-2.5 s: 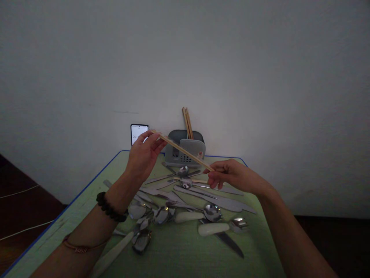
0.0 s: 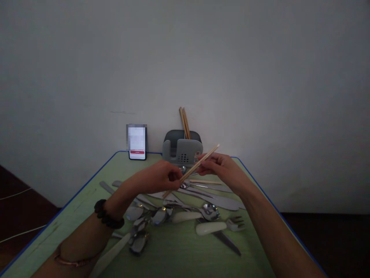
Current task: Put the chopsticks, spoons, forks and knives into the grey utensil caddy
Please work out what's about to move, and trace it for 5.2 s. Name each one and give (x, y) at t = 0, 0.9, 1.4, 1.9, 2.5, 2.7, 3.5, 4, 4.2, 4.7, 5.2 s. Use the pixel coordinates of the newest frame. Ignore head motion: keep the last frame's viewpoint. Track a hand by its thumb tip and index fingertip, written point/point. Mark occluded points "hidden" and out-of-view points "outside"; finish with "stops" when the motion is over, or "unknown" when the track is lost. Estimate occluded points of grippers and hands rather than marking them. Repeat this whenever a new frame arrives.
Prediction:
wrapped pair of wooden chopsticks: (191, 171) (191, 155) (186, 151) (189, 143) (192, 143) (194, 144) (196, 144) (196, 145) (199, 143) (223, 123) (195, 130)
left hand: (180, 184)/(180, 187) (176, 173)/(174, 175) (169, 168)/(169, 170) (165, 159)/(163, 167) (171, 160)/(173, 164) (170, 165)/(173, 169) (175, 163)/(172, 168) (173, 163)/(175, 168) (175, 160)/(176, 165) (172, 169)/(171, 173) (173, 174)/(172, 176)
right hand: (199, 162)/(195, 159) (196, 147)/(196, 146) (192, 139)/(193, 139) (206, 130)/(206, 131) (206, 128)/(206, 129) (207, 127)/(206, 128) (205, 127)/(204, 133) (206, 127)/(204, 133) (209, 126)/(207, 132) (238, 117)/(236, 120) (195, 126)/(193, 128)

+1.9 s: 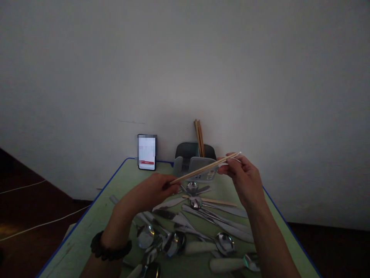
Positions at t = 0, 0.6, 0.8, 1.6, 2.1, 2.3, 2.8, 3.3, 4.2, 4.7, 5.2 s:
wrapped pair of wooden chopsticks: (205, 168) (210, 172) (214, 173) (215, 172) (215, 173) (218, 171) (251, 153) (211, 148) (204, 146) stops
left hand: (179, 187)/(176, 193) (186, 191)/(188, 192) (185, 197)/(187, 199) (189, 192)/(186, 196) (188, 192)/(189, 196) (190, 190)/(190, 192) (186, 194)/(183, 196) (186, 199)/(184, 199) (184, 190)/(181, 178) unknown
right hand: (227, 157)/(226, 156) (229, 157)/(227, 157) (231, 158)/(228, 156) (229, 159)/(225, 161) (230, 158)/(225, 161) (233, 156)/(229, 160) (274, 152)/(269, 151) (211, 144)/(209, 145) (217, 183)/(214, 172) (214, 205)/(212, 200) (221, 209)/(216, 207)

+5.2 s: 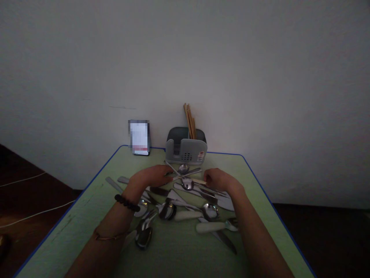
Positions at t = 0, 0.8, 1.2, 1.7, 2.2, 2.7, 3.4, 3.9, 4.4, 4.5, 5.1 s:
wrapped pair of wooden chopsticks: (199, 181) (204, 186) (194, 185) (197, 174) (198, 177) (190, 182) (192, 178) (206, 169) (215, 164) stops
left hand: (173, 178)/(175, 174) (172, 185)/(175, 179) (170, 192)/(177, 181) (179, 185)/(181, 175) (171, 167)/(170, 171) (151, 177)/(157, 178) (150, 174)/(155, 176) (170, 165)/(168, 170) (176, 176)/(170, 176) (175, 178)/(170, 178) (174, 184)/(176, 185)
right hand: (209, 184)/(205, 184) (212, 183)/(208, 178) (201, 195)/(198, 182) (201, 181)/(199, 184) (206, 184)/(205, 181) (207, 192)/(206, 188) (206, 182)/(204, 181) (222, 167)/(218, 162) (229, 154)/(229, 151) (229, 153)/(227, 151) (233, 146)/(236, 139)

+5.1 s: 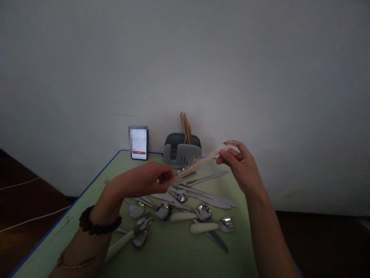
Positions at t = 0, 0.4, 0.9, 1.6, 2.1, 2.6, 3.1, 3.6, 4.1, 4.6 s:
wrapped pair of wooden chopsticks: (200, 164) (195, 168) (190, 171) (190, 174) (191, 176) (194, 181) stops
left hand: (169, 184)/(171, 185) (173, 154)/(172, 148) (183, 157)/(187, 156) (182, 159)/(180, 159) (183, 159)/(182, 159) (184, 161)/(182, 163) (184, 163)/(182, 163) (186, 166)/(183, 166) stops
right hand: (221, 149)/(224, 144) (215, 184)/(214, 185) (202, 198)/(200, 200) (199, 199)/(202, 203) (197, 197)/(201, 203) stops

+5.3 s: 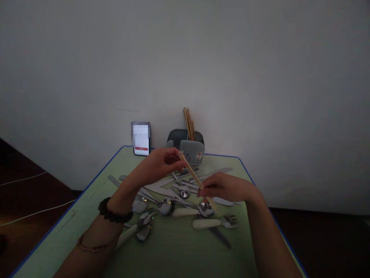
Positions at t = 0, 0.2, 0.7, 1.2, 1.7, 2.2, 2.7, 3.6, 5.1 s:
wrapped pair of wooden chopsticks: (197, 181) (197, 181) (186, 162) (186, 164) (191, 172) (208, 169) (209, 116) (193, 130) (193, 130)
left hand: (189, 164)/(185, 165) (184, 158)/(181, 160) (172, 144)/(169, 147) (174, 146)/(171, 149) (177, 151)/(175, 154) (183, 150)/(184, 149) (176, 161)/(176, 143) (176, 163)/(177, 147) (167, 206)/(171, 200)
right hand: (198, 194)/(204, 201) (198, 192)/(204, 200) (204, 187)/(207, 196) (201, 190)/(204, 197) (203, 188)/(202, 192) (204, 160)/(204, 163) (209, 110)/(210, 109) (202, 137)/(203, 132) (193, 213)/(189, 200)

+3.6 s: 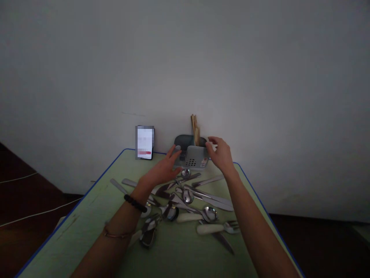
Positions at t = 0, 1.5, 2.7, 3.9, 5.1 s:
white-handled spoon: (194, 217) (191, 218) (202, 171) (213, 169) (175, 141)
left hand: (181, 168)/(181, 152) (172, 211)/(175, 205) (205, 180)/(204, 170) (194, 181)/(192, 179) (167, 188)/(169, 183)
right hand: (207, 143)/(207, 139) (198, 219)/(193, 206) (206, 178)/(199, 180) (227, 168)/(213, 166) (175, 144)/(175, 139)

